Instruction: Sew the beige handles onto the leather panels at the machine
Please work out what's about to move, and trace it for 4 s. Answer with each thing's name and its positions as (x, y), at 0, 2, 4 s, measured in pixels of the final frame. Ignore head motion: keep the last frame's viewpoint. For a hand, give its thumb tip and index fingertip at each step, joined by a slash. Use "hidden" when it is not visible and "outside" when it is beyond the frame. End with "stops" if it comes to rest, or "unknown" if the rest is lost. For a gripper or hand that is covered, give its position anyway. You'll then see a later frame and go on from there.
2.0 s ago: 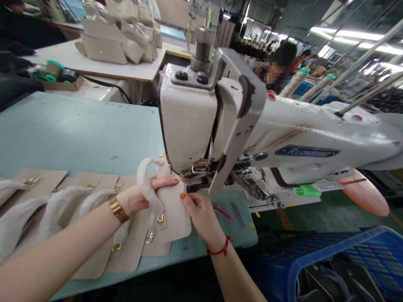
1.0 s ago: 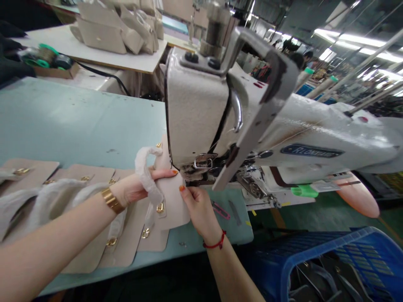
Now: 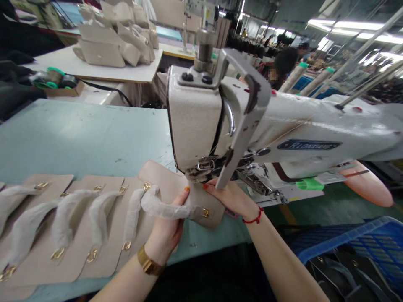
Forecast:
beige leather panel with wrapped handle: (181, 197) (171, 188) hidden
right hand: (203, 185)/(208, 198) (190, 190)/(187, 204) (195, 214)/(189, 226)

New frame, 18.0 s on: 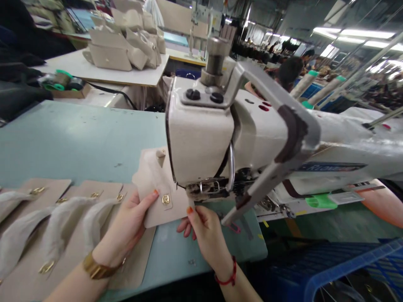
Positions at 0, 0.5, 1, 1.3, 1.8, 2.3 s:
right hand: (187, 207)/(182, 226) (188, 199)/(181, 215) (185, 203)/(177, 215) (184, 202)/(175, 215) (185, 196)/(174, 217) (182, 193)/(169, 214)

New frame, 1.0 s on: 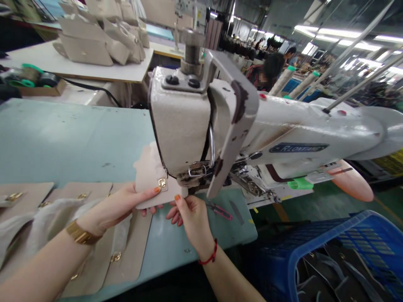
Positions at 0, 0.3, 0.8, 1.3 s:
beige leather panel with wrapped handle: (156, 178) (155, 177) (152, 179) (148, 176)
left hand: (163, 190)/(161, 198) (161, 192)/(157, 202) (160, 187)/(155, 198) (159, 184)/(156, 190)
right hand: (178, 194)/(171, 206) (178, 193)/(169, 206) (178, 187)/(169, 208) (174, 186)/(163, 206)

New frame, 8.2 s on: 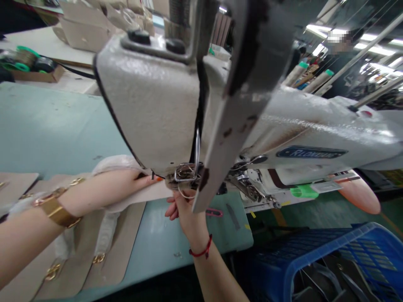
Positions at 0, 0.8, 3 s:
beige leather panel with wrapped handle: (135, 186) hidden (125, 228)
right hand: (174, 184)/(168, 203) (176, 194)/(168, 209) (186, 211)/(177, 212)

